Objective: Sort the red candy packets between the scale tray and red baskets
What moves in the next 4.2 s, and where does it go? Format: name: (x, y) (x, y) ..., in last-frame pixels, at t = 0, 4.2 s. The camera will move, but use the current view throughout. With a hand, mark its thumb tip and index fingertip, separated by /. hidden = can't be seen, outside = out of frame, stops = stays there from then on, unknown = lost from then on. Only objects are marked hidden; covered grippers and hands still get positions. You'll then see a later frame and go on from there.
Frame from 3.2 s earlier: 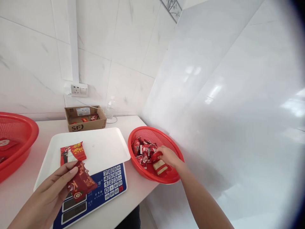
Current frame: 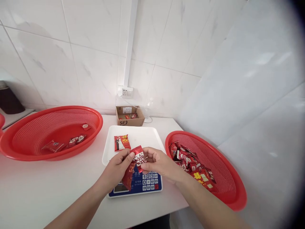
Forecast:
dark red candy packet with gold lettering: (129, 174) (120, 186)
small red packet with white lettering: (139, 157) (140, 149)
left hand: (136, 152)/(135, 160) (127, 167)/(129, 167)
right hand: (140, 166)/(135, 156) (172, 137)/(167, 135)

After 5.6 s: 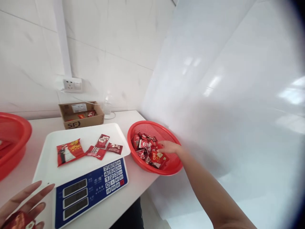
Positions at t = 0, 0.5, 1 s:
small orange-red packet: hidden (154, 153) (124, 139)
right hand: (157, 150)/(155, 144) (154, 157)/(153, 153) (128, 134)/(126, 131)

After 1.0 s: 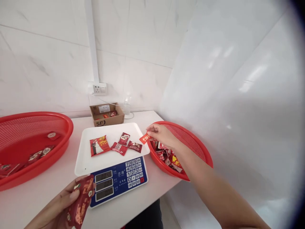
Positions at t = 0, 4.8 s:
small orange-red packet: (145, 138) (133, 137)
right hand: (148, 133)/(147, 131) (161, 141)/(161, 139)

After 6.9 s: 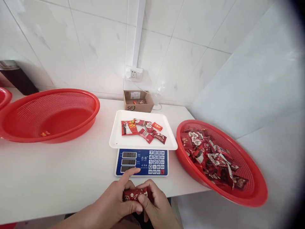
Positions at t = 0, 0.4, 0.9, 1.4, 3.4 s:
dark red candy packet with gold lettering: (135, 194) (202, 157) (194, 155) stops
large red packet with couple picture: (129, 127) (129, 127) (126, 122) hidden (63, 123)
left hand: (139, 206)/(140, 172) (135, 144)/(138, 132) (125, 125)/(126, 124) (86, 111)/(85, 105) (108, 113)/(113, 112)
right hand: (139, 191)/(137, 192) (198, 155)/(198, 151) (192, 153)/(191, 151) (190, 154)/(189, 151) (191, 153)/(188, 150)

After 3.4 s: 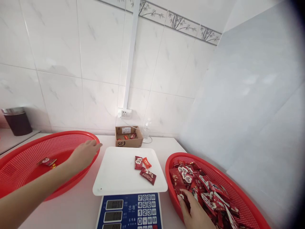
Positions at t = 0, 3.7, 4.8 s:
dark red candy packet with gold lettering: (185, 200) hidden (131, 184)
left hand: (98, 153)/(103, 150) (71, 181)/(85, 168) (128, 182)/(128, 176)

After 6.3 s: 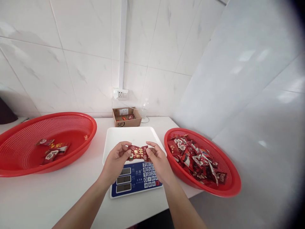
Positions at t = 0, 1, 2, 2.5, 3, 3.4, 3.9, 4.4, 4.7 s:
dark red candy packet with gold lettering: (138, 153) (135, 153) (135, 147) (120, 142) stops
red candy packet with white and gold motifs: hidden hidden hidden hidden hidden (179, 149) (144, 163) (140, 164) (150, 156)
left hand: (133, 149)/(132, 146) (136, 148)/(138, 145) (131, 147)/(131, 138) (116, 141)/(118, 131) (119, 145)/(121, 136) (134, 170)/(142, 166) (142, 156)/(145, 159) (140, 155)/(142, 156) (147, 161)/(145, 150)
right hand: (146, 149)/(145, 144) (138, 151)/(134, 148) (136, 153)/(135, 142) (166, 144)/(163, 137) (174, 156)/(168, 147) (178, 150)/(176, 150) (149, 161)/(145, 158) (147, 168)/(143, 165) (150, 159)/(147, 156)

